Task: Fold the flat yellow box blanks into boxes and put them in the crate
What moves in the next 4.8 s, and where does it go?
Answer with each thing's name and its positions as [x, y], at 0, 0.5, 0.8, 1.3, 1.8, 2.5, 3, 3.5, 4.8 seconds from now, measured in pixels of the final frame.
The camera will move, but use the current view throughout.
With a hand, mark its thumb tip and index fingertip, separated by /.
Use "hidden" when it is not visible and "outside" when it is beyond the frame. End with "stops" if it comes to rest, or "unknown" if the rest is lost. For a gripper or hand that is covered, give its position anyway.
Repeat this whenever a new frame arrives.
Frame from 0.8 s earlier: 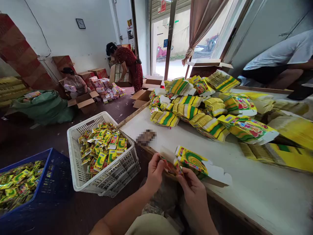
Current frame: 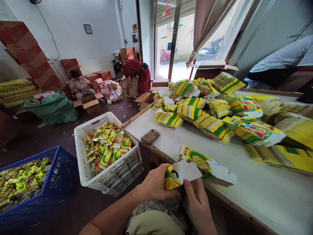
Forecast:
yellow box blank: [177, 176] [177, 184] [172, 180] [168, 180] [166, 187] [150, 178] hidden hidden hidden
white plastic crate: [108, 153] [108, 153] [108, 153] [108, 153] [108, 153] [108, 153] [114, 146] [116, 155] [121, 154]
left hand: [178, 195]/[174, 168] [174, 198]/[176, 172] [173, 194]/[173, 171] [167, 187]/[173, 168] [164, 192]/[169, 173] [152, 185]/[154, 162] [118, 168]/[115, 167] [128, 186]/[125, 185] unknown
right hand: [188, 181]/[192, 165] [177, 181]/[176, 166] [173, 186]/[167, 179] [170, 184]/[166, 179] [165, 188]/[165, 180] [152, 179]/[149, 169] [163, 185]/[161, 176] [162, 187]/[159, 182] [156, 188]/[153, 185]

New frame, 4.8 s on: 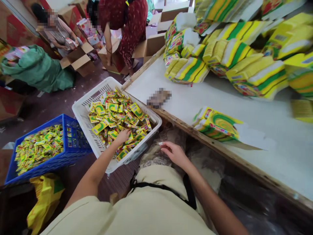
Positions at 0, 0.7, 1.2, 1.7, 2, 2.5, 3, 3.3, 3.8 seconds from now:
yellow box blank: [221, 123] [222, 120] [190, 129] [180, 129] [185, 132] [186, 141] [179, 145] [174, 141] [172, 138]
right hand: [162, 148]/[159, 146] [233, 127]/[233, 124] [202, 138]/[211, 133] [186, 142]/[189, 134] [201, 140]/[196, 140] [196, 141]/[193, 128] [181, 147]/[181, 131] [176, 149]/[174, 135] [180, 146]/[189, 128]

